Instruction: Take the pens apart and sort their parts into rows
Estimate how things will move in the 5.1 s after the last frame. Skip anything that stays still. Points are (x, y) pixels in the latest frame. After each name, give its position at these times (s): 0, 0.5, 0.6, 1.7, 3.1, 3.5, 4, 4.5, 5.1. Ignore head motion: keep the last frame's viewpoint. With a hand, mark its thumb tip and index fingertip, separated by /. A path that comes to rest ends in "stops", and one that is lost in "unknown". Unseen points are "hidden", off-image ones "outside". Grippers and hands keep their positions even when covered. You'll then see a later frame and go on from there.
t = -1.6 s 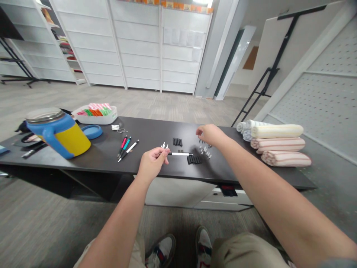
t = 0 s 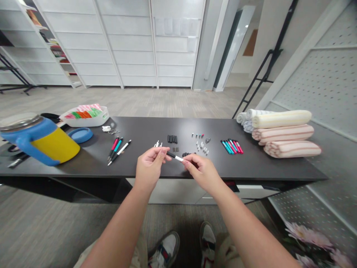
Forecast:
white pen barrel: (178, 159) (181, 158) (181, 158) (181, 157) (194, 158) (195, 158) (214, 128) stops
left hand: (166, 149)/(168, 149) (170, 150)/(172, 149) (171, 150)/(173, 149) (175, 150)/(176, 150) (180, 162)/(182, 158) (181, 162)/(183, 155) (186, 166)/(186, 166) stops
right hand: (183, 162)/(182, 165) (183, 160)/(180, 163) (183, 160)/(181, 162) (182, 160)/(180, 160) (182, 159)/(183, 162) (184, 159)/(185, 160) (211, 135)/(213, 135) (207, 132)/(211, 134) (208, 133)/(210, 136)

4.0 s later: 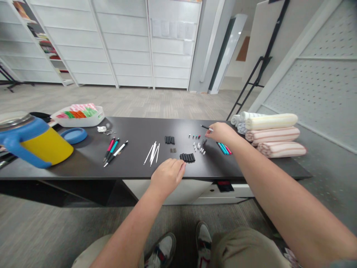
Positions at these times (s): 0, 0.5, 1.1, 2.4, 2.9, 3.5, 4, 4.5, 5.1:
white pen barrel: (210, 130) (208, 130) (209, 132) (177, 158) (178, 156) (152, 148) (177, 164) (182, 173) (186, 167)
left hand: (184, 166)/(184, 167) (183, 166)/(183, 167) (183, 165)/(182, 167) (176, 153)/(178, 151) (178, 156)/(180, 151) (157, 149)/(162, 147) (175, 168)/(176, 164) (189, 179)/(190, 177) (191, 166)/(192, 176)
right hand: (208, 136)/(209, 136) (203, 134)/(208, 135) (205, 134)/(206, 138) (178, 162)/(177, 167) (180, 159)/(178, 168) (183, 158)/(177, 162) (178, 166)/(179, 166) (182, 168)/(183, 167) (183, 168)/(185, 167)

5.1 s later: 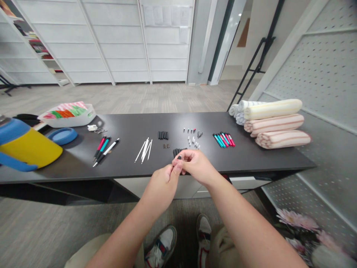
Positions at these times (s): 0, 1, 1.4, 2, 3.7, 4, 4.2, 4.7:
white pen barrel: (176, 165) (174, 169) (174, 169) (174, 170) (163, 196) (136, 183) (139, 161) (151, 155)
black rubber pen grip: hidden hidden hidden hidden (168, 196) (204, 168) (199, 150) (196, 152)
black inner pen tube: hidden hidden hidden hidden hidden (142, 181) (142, 157) (153, 150)
left hand: (181, 163)/(184, 173) (185, 165)/(186, 173) (185, 165)/(172, 179) (187, 167)/(172, 182) (169, 200)/(159, 217) (139, 189)/(129, 203) (139, 163)/(135, 179) (154, 156)/(153, 169)
right hand: (171, 165)/(175, 164) (172, 165)/(175, 167) (172, 166)/(180, 169) (173, 164)/(178, 169) (168, 199)/(178, 205) (199, 165)/(204, 179) (201, 150)/(193, 153) (199, 155)/(194, 153)

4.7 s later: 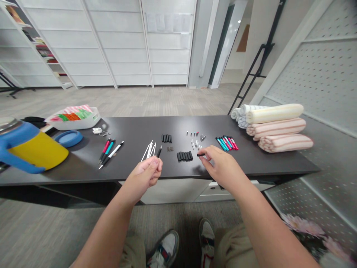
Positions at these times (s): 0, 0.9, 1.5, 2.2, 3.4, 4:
white pen barrel: (157, 158) (162, 154) (165, 154) (163, 153) (163, 153) (177, 171)
black rubber pen grip: (201, 155) (195, 155) (192, 155) (188, 156) hidden (189, 155)
black inner pen tube: (159, 153) (164, 150) (166, 149) (165, 148) (165, 148) (182, 169)
left hand: (160, 159)/(159, 171) (168, 155)/(169, 164) (171, 154)/(171, 163) (168, 153)/(169, 163) (166, 155)/(168, 165) (177, 176)/(178, 170)
right hand: (203, 158)/(199, 156) (199, 158)/(195, 155) (196, 156)/(193, 157) (191, 158)/(188, 158) (182, 161)/(179, 157) (182, 162)/(188, 176)

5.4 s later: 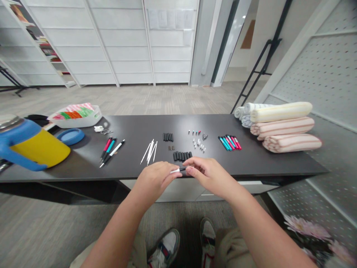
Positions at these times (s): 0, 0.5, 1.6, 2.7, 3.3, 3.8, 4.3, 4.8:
white pen barrel: (175, 170) (176, 170) (169, 168) (142, 150) stops
black inner pen tube: (182, 169) (182, 169) (191, 162) (176, 136) (177, 135) (176, 133) hidden hidden
white ink refill: hidden hidden (180, 165) (150, 140) stops
left hand: (180, 175)/(178, 170) (180, 175)/(178, 171) (172, 170)/(175, 168) (144, 149)/(147, 150) stops
right hand: (186, 170)/(184, 170) (187, 169)/(186, 173) (192, 164)/(190, 163) (179, 138)/(179, 137) (181, 136)/(181, 137) (177, 133)/(177, 134) (178, 139)/(180, 139) (178, 147)/(180, 148)

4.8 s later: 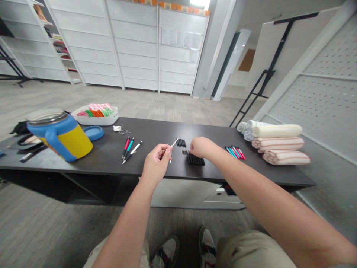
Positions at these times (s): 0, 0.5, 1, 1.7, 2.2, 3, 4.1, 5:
white pen barrel: (168, 150) (168, 151) (168, 151) (168, 151) (169, 150) (171, 151) (151, 154) (170, 152)
white ink refill: (175, 142) (175, 143) (175, 143) (175, 143) (175, 142) (177, 144) (171, 154) hidden
left hand: (171, 149)/(172, 150) (171, 149)/(172, 150) (172, 149)/(172, 150) (171, 149)/(172, 150) (171, 149)/(172, 151) (174, 150)/(175, 151) (154, 143)/(153, 143) (169, 150)/(171, 149)
right hand: (192, 151)/(193, 153) (192, 144)/(192, 147) (190, 141)/(192, 140) (189, 143)/(191, 142) (191, 145)/(194, 148) (182, 147)/(179, 145) (174, 161)/(173, 162) (172, 150)/(170, 148)

